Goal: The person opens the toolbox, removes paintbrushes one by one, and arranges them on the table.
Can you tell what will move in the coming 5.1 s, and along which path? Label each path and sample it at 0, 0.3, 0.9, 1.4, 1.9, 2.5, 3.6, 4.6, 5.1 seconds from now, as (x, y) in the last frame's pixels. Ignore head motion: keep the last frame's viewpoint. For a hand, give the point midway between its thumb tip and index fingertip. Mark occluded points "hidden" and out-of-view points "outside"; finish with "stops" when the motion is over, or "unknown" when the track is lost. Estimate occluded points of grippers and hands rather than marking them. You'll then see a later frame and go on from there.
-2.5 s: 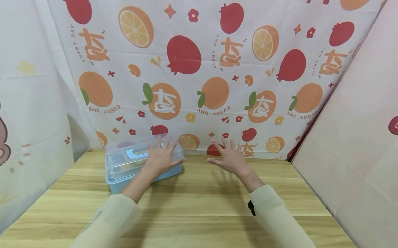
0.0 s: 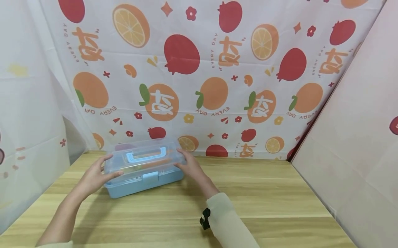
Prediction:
blue toolbox with clear lid: (144, 167) (148, 167) (155, 173) (164, 178) (171, 179) (177, 180) (190, 182) (197, 185) (198, 184)
left hand: (105, 163) (109, 164) (116, 167) (122, 174) (130, 175) (138, 176) (150, 177) (158, 180) (159, 180)
right hand: (164, 157) (168, 158) (177, 166) (186, 174) (194, 177) (201, 177) (210, 180) (216, 183) (216, 184)

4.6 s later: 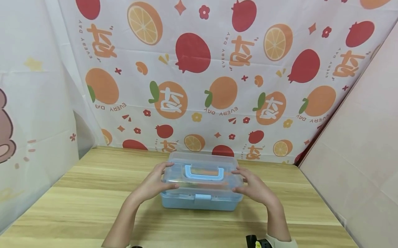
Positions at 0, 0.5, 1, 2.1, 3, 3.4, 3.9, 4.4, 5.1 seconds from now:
right hand: (221, 182) (222, 182) (224, 185) (217, 170) (190, 206) (193, 208) stops

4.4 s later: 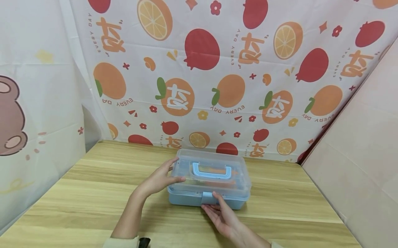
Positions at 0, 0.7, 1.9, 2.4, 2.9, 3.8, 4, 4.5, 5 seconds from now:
right hand: (201, 200) (202, 202) (203, 204) (202, 210) (216, 201) (226, 188) (226, 188) (227, 185) (228, 176)

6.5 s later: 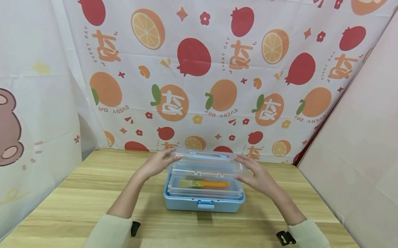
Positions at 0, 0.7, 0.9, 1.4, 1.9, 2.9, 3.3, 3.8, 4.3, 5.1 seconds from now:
left hand: (168, 153) (156, 152) (154, 167) (158, 179) (158, 185) stops
right hand: (225, 169) (226, 170) (226, 169) (227, 168) (229, 164) (230, 150) (232, 147) (234, 148) (234, 149) (234, 157)

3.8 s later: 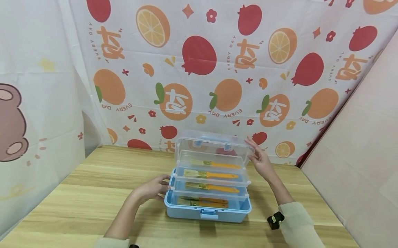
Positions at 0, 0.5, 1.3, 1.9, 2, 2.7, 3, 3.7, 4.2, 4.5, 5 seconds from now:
right hand: (237, 149) (238, 149) (237, 157) (232, 154) (230, 154) (228, 165) (228, 168) (240, 156) (233, 161) (222, 171) (212, 190)

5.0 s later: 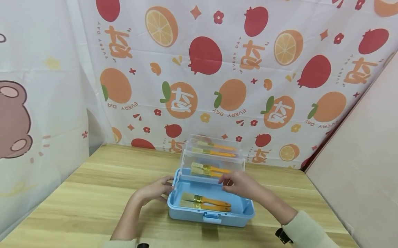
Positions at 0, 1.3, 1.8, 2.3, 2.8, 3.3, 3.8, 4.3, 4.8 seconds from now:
orange-handled paintbrush: (205, 207) (205, 207) (204, 205) (205, 204) (206, 198) (209, 195) (213, 191) (221, 185) (232, 176)
right hand: (210, 189) (201, 208) (202, 208) (203, 208) (206, 203) (211, 198) (216, 195) (225, 190) (234, 183)

